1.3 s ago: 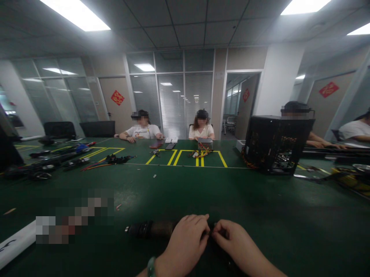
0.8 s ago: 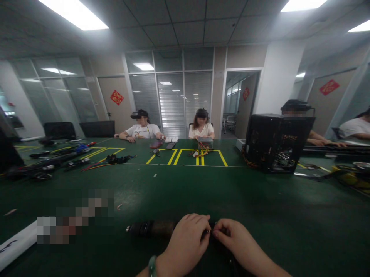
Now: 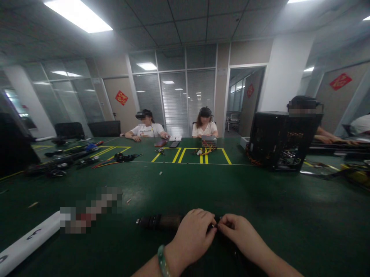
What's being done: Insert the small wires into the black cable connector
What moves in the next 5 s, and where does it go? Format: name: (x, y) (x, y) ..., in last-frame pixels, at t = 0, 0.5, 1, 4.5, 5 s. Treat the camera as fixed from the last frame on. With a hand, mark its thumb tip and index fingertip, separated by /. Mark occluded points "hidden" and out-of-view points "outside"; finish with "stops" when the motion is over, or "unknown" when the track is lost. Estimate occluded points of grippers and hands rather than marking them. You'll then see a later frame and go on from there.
left hand: (215, 230)/(216, 226) (214, 231)/(216, 228) (215, 233)/(215, 231) (213, 227)/(216, 216) (214, 228)/(216, 215)

